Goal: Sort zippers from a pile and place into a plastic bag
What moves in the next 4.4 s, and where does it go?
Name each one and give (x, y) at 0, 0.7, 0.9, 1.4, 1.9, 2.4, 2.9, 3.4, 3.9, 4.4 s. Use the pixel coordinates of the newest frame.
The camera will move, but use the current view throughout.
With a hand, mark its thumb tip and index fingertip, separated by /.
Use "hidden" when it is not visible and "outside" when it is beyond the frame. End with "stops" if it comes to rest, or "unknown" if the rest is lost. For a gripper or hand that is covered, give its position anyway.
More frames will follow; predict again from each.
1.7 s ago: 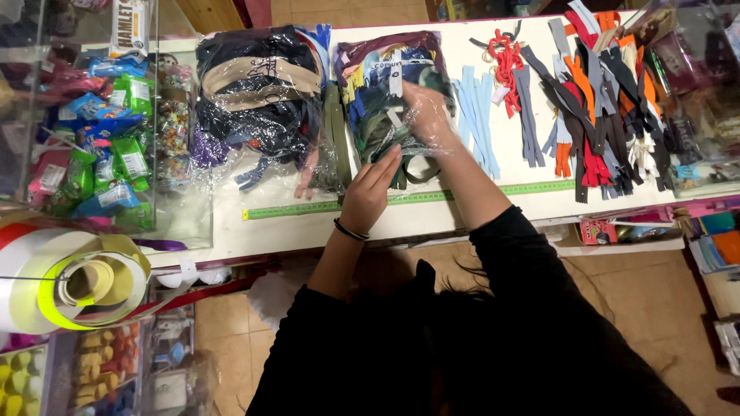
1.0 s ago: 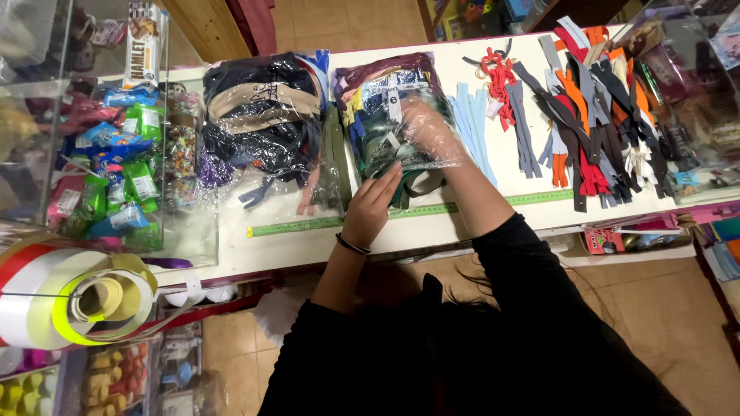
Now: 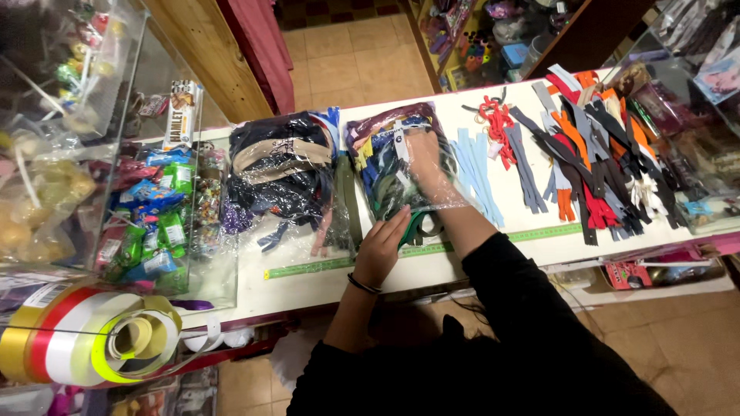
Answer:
clear plastic bag of green, blue and maroon zippers: (404, 171) (407, 168) (412, 168) (407, 194) stops
light blue zipper: (482, 185) (482, 185) (482, 185) (487, 190) (436, 255) (334, 272) (317, 275) (316, 272) (341, 293) (438, 267)
left hand: (395, 228)/(412, 213) (394, 234)/(403, 218) (401, 228)/(402, 226) (421, 239)/(430, 228) (396, 268)/(396, 263) (291, 291)/(279, 279) (293, 296)/(276, 287) (289, 294)/(272, 284) (297, 308)/(300, 307) (423, 288)/(420, 285)
right hand: (403, 144)/(407, 147) (465, 216)/(462, 212) (496, 217)/(504, 206) (490, 218)/(496, 212) (442, 267)/(438, 265) (398, 297)/(391, 281) (374, 305)/(366, 285) (372, 307)/(364, 280) (386, 294)/(387, 292) (431, 280)/(436, 275)

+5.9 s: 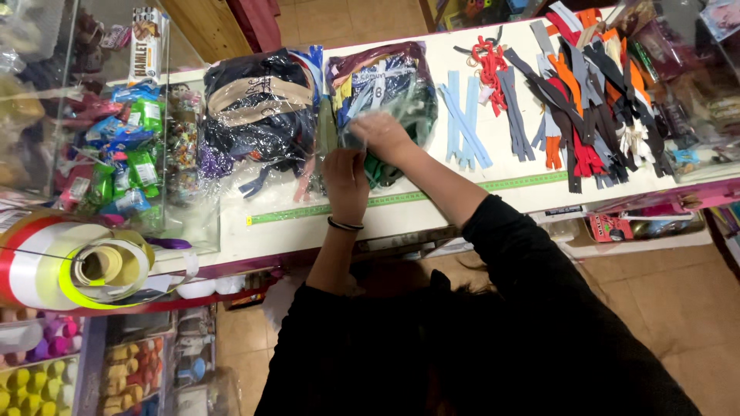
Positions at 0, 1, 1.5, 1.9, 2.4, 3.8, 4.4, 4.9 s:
clear plastic bag of green, blue and maroon zippers: (384, 110) (379, 114) (380, 113) (382, 114) (385, 110) (392, 132) stops
light blue zipper: (465, 125) (465, 125) (465, 125) (465, 125) (465, 125) (404, 208) (310, 232) (287, 235)
left hand: (358, 154)/(363, 158) (370, 179)/(370, 182) (369, 181)/(372, 189) (370, 180)/(374, 185) (370, 177)/(371, 178) (388, 196)/(390, 196) (271, 242)/(258, 234) (274, 246)/(253, 235)
right hand: (359, 128)/(356, 125) (384, 79)/(382, 81) (371, 96)/(385, 74) (351, 92)/(354, 88) (351, 103)/(372, 93) (448, 230)/(451, 224) (364, 225)/(364, 222) (339, 253)/(334, 235)

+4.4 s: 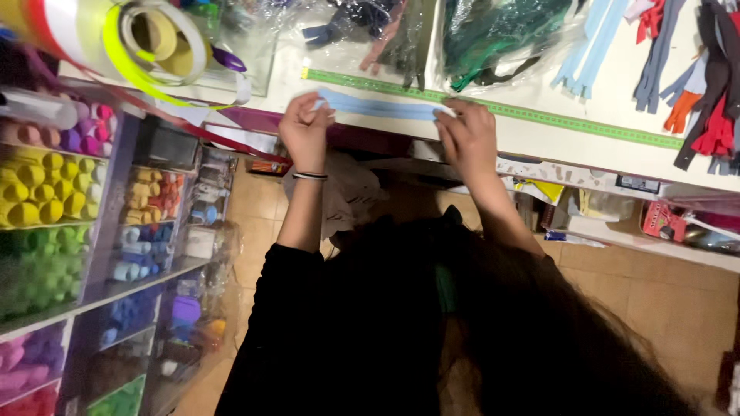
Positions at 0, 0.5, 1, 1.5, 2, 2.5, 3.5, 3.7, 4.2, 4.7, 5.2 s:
clear plastic bag of green, blue and maroon zippers: (509, 32) (509, 32) (509, 32) (509, 32) (509, 32) outside (525, 9) stops
light blue zipper: (379, 107) (355, 100) (359, 95) (429, 129) (526, 127) outside hidden hidden hidden hidden hidden
light blue zipper: (606, 44) (606, 44) (606, 44) (606, 44) (606, 44) (606, 44) (606, 44) (608, 46) (605, 98) (484, 110) (422, 114)
left hand: (327, 108)/(316, 95) (330, 113)/(312, 93) (332, 110)/(314, 87) (365, 128)/(369, 130) (481, 106)/(487, 97) (475, 66)/(498, 40) (478, 89)/(486, 78) (483, 94)/(492, 89) (551, 123)/(568, 102) (467, 112)/(470, 97) (379, 115)/(382, 116)
right hand: (438, 122)/(439, 118) (399, 144)/(401, 121) (400, 147)/(404, 116) (446, 146)/(451, 146) (512, 130)/(514, 127) (480, 3)/(485, 7) (584, 94)/(589, 80) (583, 99)/(586, 88) (563, 128)/(564, 121) (535, 116)/(538, 99) (484, 137)/(481, 137)

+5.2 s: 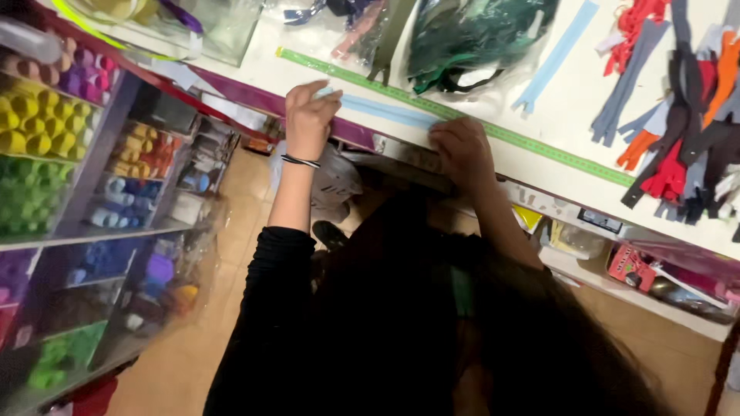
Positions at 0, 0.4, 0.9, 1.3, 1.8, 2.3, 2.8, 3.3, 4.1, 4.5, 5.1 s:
clear plastic bag of green, blue and maroon zippers: (483, 35) (483, 35) (483, 35) (483, 35) (483, 35) outside outside (473, 39) stops
light blue zipper: (384, 111) (339, 88) (329, 76) (328, 77) (365, 111) (468, 112) outside hidden hidden hidden hidden
light blue zipper: (556, 57) (556, 57) (556, 57) (556, 57) (556, 57) (556, 57) (556, 57) (556, 57) (555, 107) (396, 116) (338, 95)
left hand: (336, 104)/(341, 105) (279, 104)/(298, 79) (278, 79)/(288, 66) (274, 75)/(286, 66) (311, 99)/(315, 100) (438, 82)/(445, 77) (438, 73)/(470, 55) (476, 102)/(490, 110) (522, 114)/(513, 113) (366, 103)/(365, 97) (284, 98)/(284, 80)
right hand: (431, 141)/(430, 140) (383, 139)/(383, 126) (361, 131)/(359, 112) (365, 129)/(363, 111) (388, 137)/(394, 135) (458, 106)/(464, 105) outside (455, 108)/(445, 100) (523, 131)/(528, 117) (432, 130)/(433, 117) (374, 127)/(372, 116)

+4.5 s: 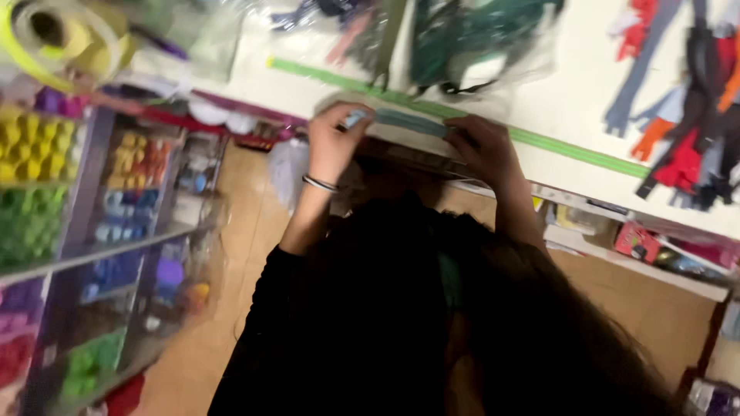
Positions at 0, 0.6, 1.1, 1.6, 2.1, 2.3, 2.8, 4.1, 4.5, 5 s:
clear plastic bag of green, blue and maroon zippers: (486, 37) (486, 37) (486, 37) (486, 37) (486, 37) (486, 37) outside outside outside outside
light blue zipper: (402, 121) (341, 102) (326, 84) (326, 88) (406, 143) (450, 142) (470, 41) hidden hidden hidden
left hand: (373, 115)/(371, 109) (283, 113)/(282, 94) (294, 106)/(268, 73) (293, 111)/(270, 78) (378, 141)/(373, 141) (425, 152)/(422, 146) (437, 74)/(459, 44) (427, 71)/(460, 63) (416, 78)/(399, 70) (410, 87)/(402, 89)
right hand: (443, 136)/(444, 123) (382, 138)/(379, 128) (361, 153)/(360, 126) (366, 143)/(364, 122) (398, 152)/(402, 159) (442, 144)/(440, 153) (454, 44)/(458, 49) outside (446, 94)/(460, 75) (432, 52)/(437, 41)

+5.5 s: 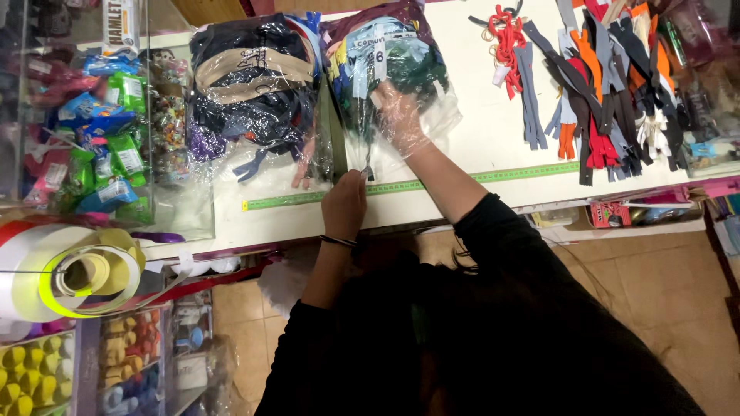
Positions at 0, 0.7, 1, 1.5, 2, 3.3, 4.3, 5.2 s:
clear plastic bag of green, blue and maroon zippers: (390, 79) (388, 81) (386, 83) (385, 82) (384, 83) (384, 103) stops
left hand: (363, 179)/(359, 183) (362, 176)/(358, 187) (361, 178)/(359, 184) (363, 178)/(355, 191) (360, 181)/(354, 193) (386, 196)/(381, 215) (558, 184)/(556, 178) (563, 186)/(563, 181)
right hand: (373, 104)/(378, 97) (375, 115)/(368, 95) (390, 83)/(387, 54) (363, 154)/(351, 127) (349, 131)/(350, 111) (519, 174)/(511, 170) (575, 169)/(569, 164) (637, 149)/(645, 147)

